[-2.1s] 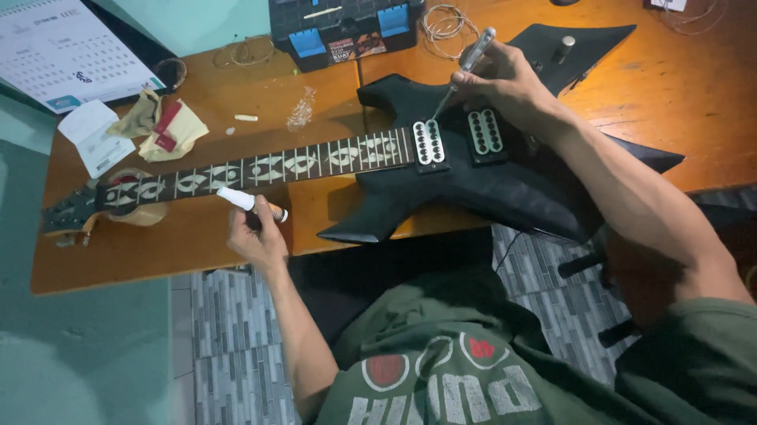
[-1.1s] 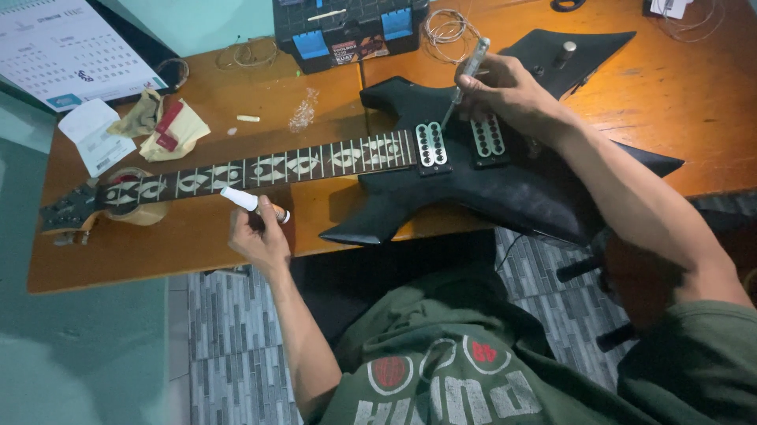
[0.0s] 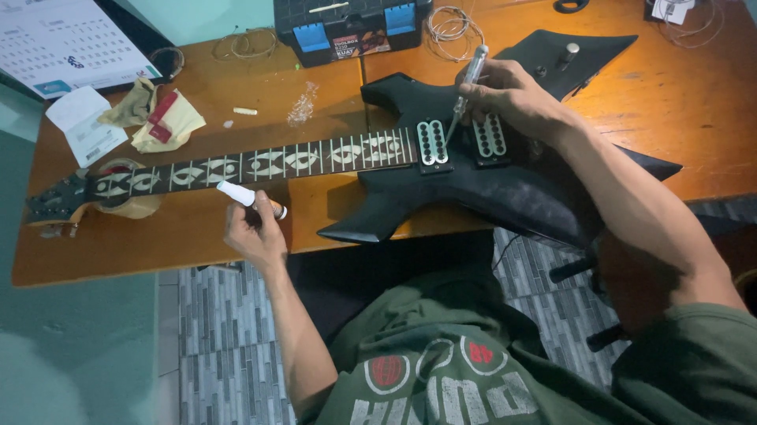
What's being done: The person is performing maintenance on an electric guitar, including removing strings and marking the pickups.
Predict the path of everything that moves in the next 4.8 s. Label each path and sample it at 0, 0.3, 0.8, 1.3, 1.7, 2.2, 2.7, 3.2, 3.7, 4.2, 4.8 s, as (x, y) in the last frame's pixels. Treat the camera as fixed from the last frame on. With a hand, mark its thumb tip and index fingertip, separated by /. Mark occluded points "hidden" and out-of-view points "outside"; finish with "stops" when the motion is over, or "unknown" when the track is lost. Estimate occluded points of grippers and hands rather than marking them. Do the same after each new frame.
clear-handled screwdriver: (467, 87) (466, 92) (461, 93) (462, 88) (458, 93) (461, 83) (468, 80) (467, 76) (489, 72) (536, 77) (538, 77)
right hand: (462, 90)/(461, 97) (462, 95)/(460, 103) (456, 105)/(452, 106) (459, 100)/(453, 101) (458, 96)/(452, 97) (463, 85)/(454, 79) (470, 75)/(459, 81) (472, 64)/(468, 75) (500, 56)/(492, 65) (541, 65)/(539, 68) (548, 62)/(547, 61)

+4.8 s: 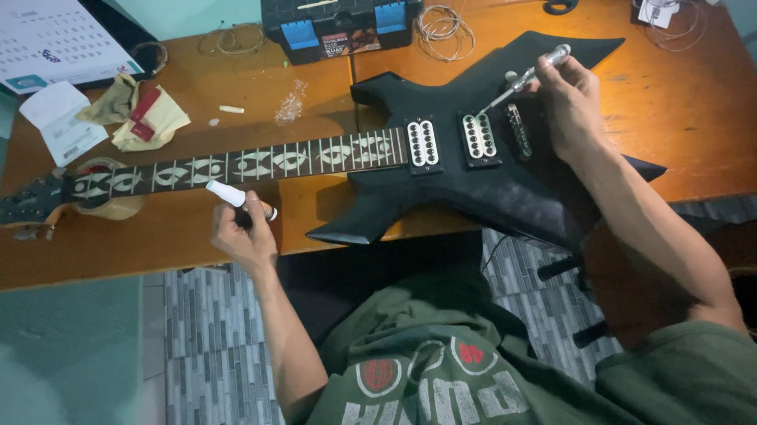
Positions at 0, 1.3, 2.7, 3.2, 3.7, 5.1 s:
right hand: (536, 63)/(535, 62) (537, 67)/(531, 70) (533, 68)/(536, 72) (541, 65)/(540, 70) (544, 64)/(545, 65) (560, 55)/(556, 62)

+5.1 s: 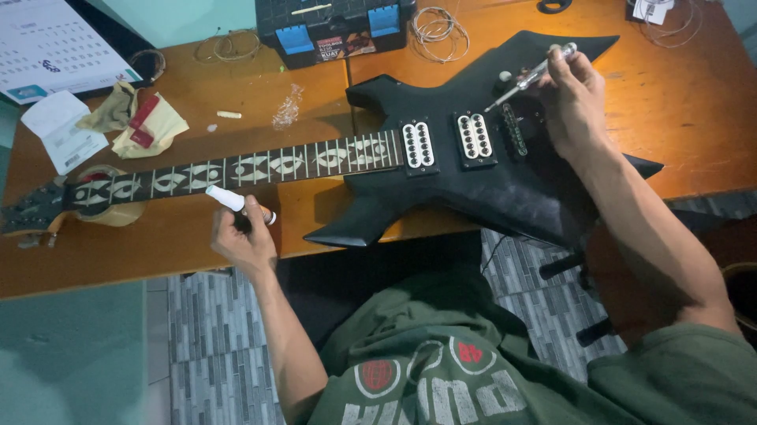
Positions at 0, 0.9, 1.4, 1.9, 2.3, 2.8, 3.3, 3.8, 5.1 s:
clear-handled screwdriver: (532, 76) (514, 51) (263, 103) (287, 94) stops
small spray bottle with white top: (240, 204) (237, 206) (231, 210) (230, 210) (261, 252) (429, 264) (458, 258) (427, 216) (642, 234)
left hand: (249, 200)/(249, 207) (249, 202)/(249, 214) (240, 203)/(243, 222) (244, 203)/(244, 221) (265, 246)/(275, 248) (450, 287)/(407, 290) (431, 300)/(428, 322) (245, 229)/(264, 236) (248, 236)/(264, 252)
right hand: (552, 53)/(548, 60) (518, 15)/(508, 5) (281, 99)/(267, 101) (286, 111)/(293, 85) (411, 329)/(376, 299) (428, 244)/(409, 241) (454, 272)/(450, 211) (423, 231)/(409, 196) (629, 229)/(651, 211)

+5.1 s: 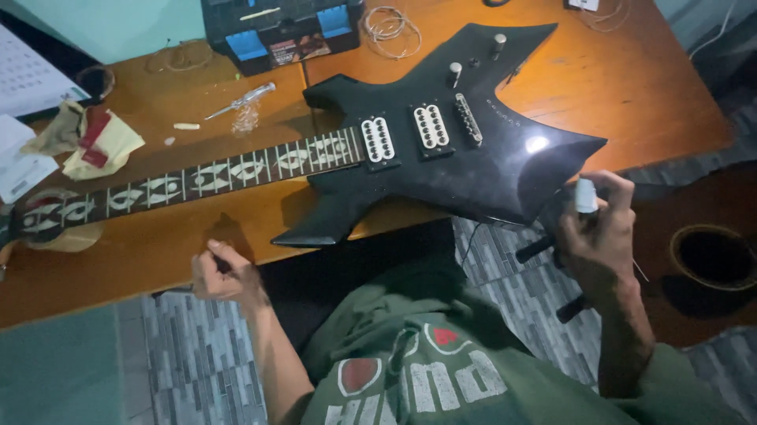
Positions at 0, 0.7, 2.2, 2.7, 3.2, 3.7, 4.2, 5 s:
small spray bottle with white top: (585, 203) (550, 103) (376, 198) (385, 321) (429, 43) (336, 32) (348, 38) (342, 46)
left hand: (209, 245)/(229, 260) (211, 244)/(225, 254) (219, 279)/(172, 247) (421, 302)/(372, 291) (191, 240)/(184, 228) (190, 241)/(188, 229) unknown
right hand: (574, 200)/(591, 181) (541, 118)/(527, 89) (385, 205)/(354, 182) (400, 337)/(356, 281) (471, 76)/(432, 32) (333, 52)/(335, 33) (346, 61)/(354, 41) (521, 94)/(514, 102)

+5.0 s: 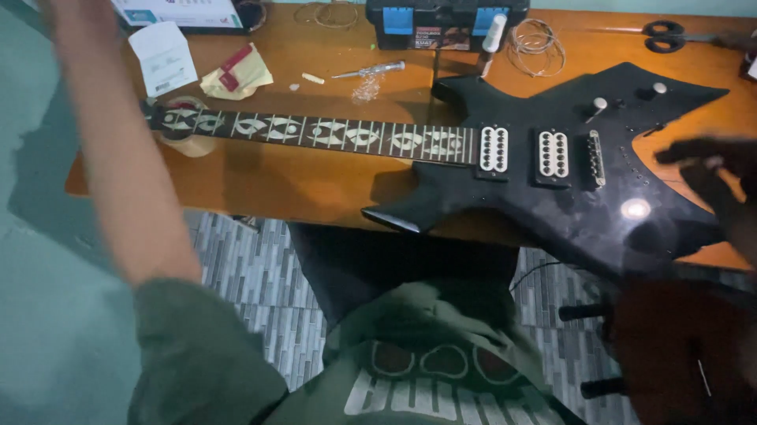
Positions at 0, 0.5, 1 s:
crumpled stained yellowish cloth: hidden (500, 290) (489, 272)
left hand: (200, 34)/(180, 14) (461, 291)/(480, 284) (460, 297)/(465, 273)
right hand: (674, 152)/(659, 156) (520, 298)/(504, 279) (513, 272)/(514, 270)

